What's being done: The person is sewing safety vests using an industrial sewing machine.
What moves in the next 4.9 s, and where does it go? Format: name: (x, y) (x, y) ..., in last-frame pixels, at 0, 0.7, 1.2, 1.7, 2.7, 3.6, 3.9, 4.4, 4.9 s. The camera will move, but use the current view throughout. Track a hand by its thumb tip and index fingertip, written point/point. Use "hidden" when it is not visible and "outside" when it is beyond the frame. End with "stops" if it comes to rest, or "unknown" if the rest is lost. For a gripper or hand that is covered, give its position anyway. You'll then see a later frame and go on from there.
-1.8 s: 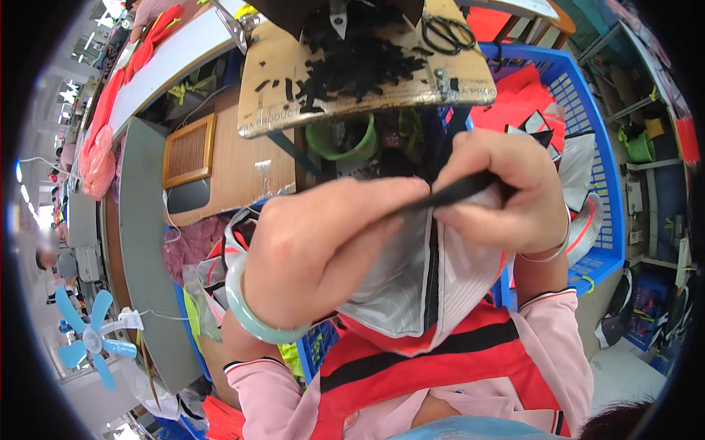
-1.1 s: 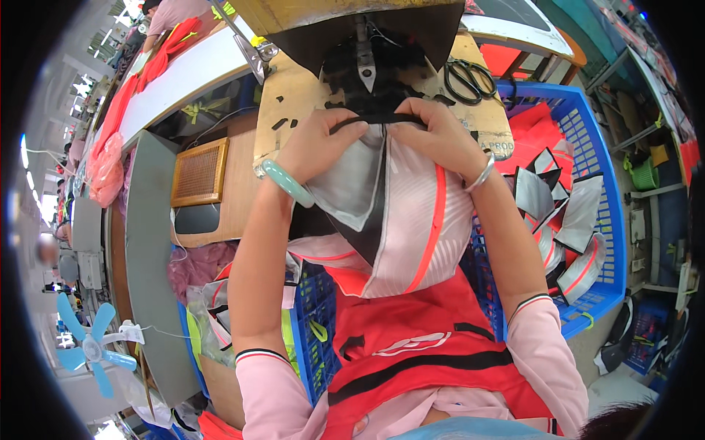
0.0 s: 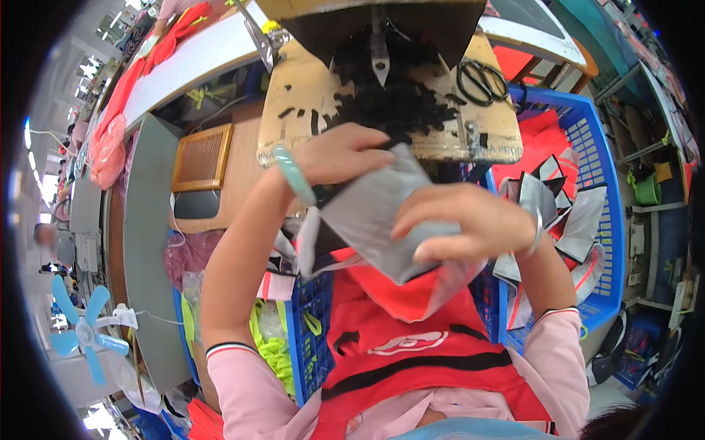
red and gray safety vest with black trim: (391, 231) (426, 290) (426, 255) (396, 194) (393, 178) (436, 236) (473, 228) (433, 267) (410, 236)
left hand: (388, 157)/(380, 157) (389, 269)/(380, 259) (390, 203)/(374, 190) (357, 123)/(347, 125) (344, 93)/(348, 92) (424, 209)/(394, 215) (447, 204)/(443, 221) (393, 241)/(404, 220) (367, 190)/(363, 174)
right hand: (419, 258)/(405, 236) (434, 252)/(428, 248) (445, 196)/(441, 186) (405, 120)/(407, 118) (400, 90)/(401, 87) (501, 258)/(502, 244) (402, 251)/(402, 233) (427, 240)/(428, 226) (418, 188)/(423, 167)

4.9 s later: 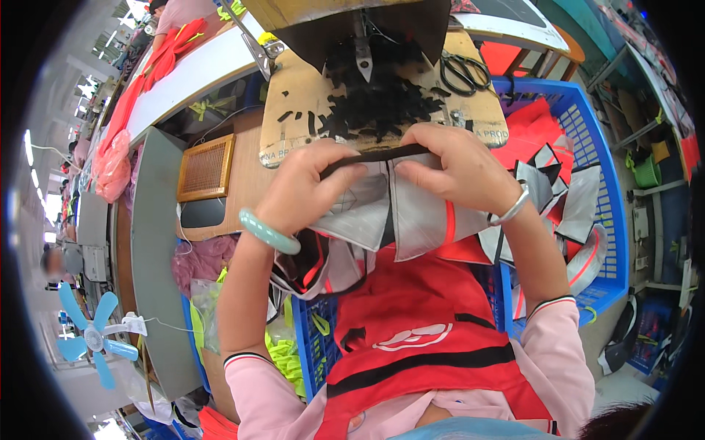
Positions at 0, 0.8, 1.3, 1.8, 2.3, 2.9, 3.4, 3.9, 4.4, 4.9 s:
red and gray safety vest with black trim: (402, 214) (390, 172) (390, 167) (404, 210) (431, 269) (439, 276) (434, 204) (426, 186) (436, 180) (569, 238)
red and gray safety vest with black trim: (282, 289) (282, 289) (282, 289) (282, 289) (282, 289) (341, 272) (334, 198) (330, 188) (326, 187) (367, 279)
left hand: (359, 175)/(355, 162) (351, 105)/(345, 106) (347, 96)/(344, 95) (389, 162)/(389, 155) (416, 217)/(413, 216) (374, 259)/(374, 249) (349, 123)/(352, 129) (343, 100)/(348, 103) (326, 91)/(332, 99) (374, 253)/(375, 250)
right hand: (406, 169)/(409, 151) (382, 102)/(385, 99) (384, 93)/(388, 88) (439, 225)/(423, 205) (414, 255)/(417, 240) (437, 232)/(436, 223) (405, 114)/(406, 113) (391, 93)/(395, 94) (411, 83)/(415, 88) (693, 223)/(694, 212)

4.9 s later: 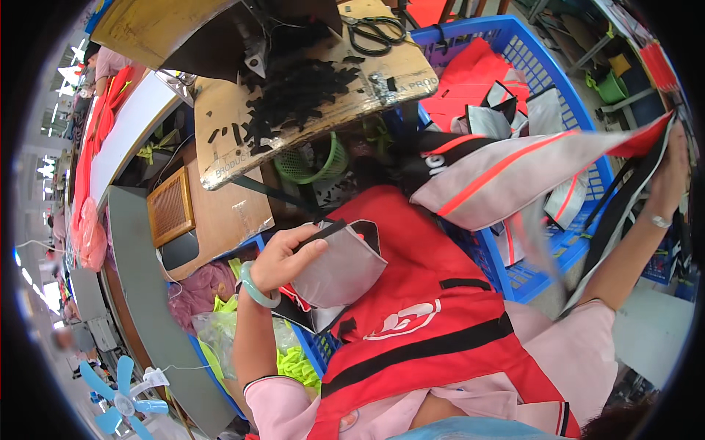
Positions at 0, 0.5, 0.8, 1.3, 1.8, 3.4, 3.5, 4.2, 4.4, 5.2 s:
red and gray safety vest with black trim: (540, 170) (532, 119) (497, 84) stops
red and gray safety vest with black trim: (336, 269) (323, 240) (341, 261) (346, 263) (380, 240) (360, 257) (355, 261) (334, 209) (319, 198) (303, 170)
left hand: (326, 244)/(329, 239) (430, 224)/(425, 215) (447, 269)/(453, 256) (387, 304)/(390, 280) (422, 266)/(422, 237) (380, 266)/(372, 254) (373, 263)/(364, 251) (300, 134)/(304, 130) (282, 126)/(287, 124) (261, 95)/(267, 95)
right hand: (675, 126)/(673, 115) (654, 94)/(645, 76) (385, 251)/(394, 255) (414, 305)/(408, 288) (566, 72)/(559, 68) (398, 251)/(392, 241) (394, 249)/(390, 239) (337, 117)/(339, 122) (317, 109)/(320, 115) (292, 79)/(299, 86)

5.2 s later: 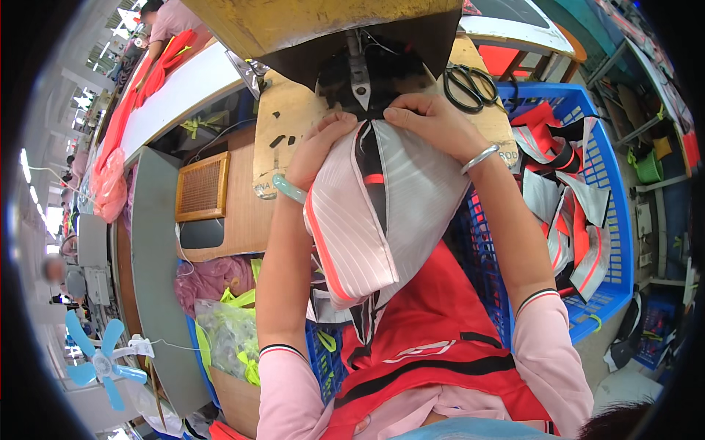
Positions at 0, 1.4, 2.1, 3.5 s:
red and gray safety vest with black trim: (377, 214) (413, 299) (418, 296) (365, 204)
left hand: (348, 119)/(354, 121) (508, 238)/(497, 231) (392, 235)/(402, 216) (347, 115)/(341, 114)
right hand: (388, 115)/(388, 121) (438, 266)/(431, 254) (438, 239)/(432, 222) (379, 110)/(377, 113)

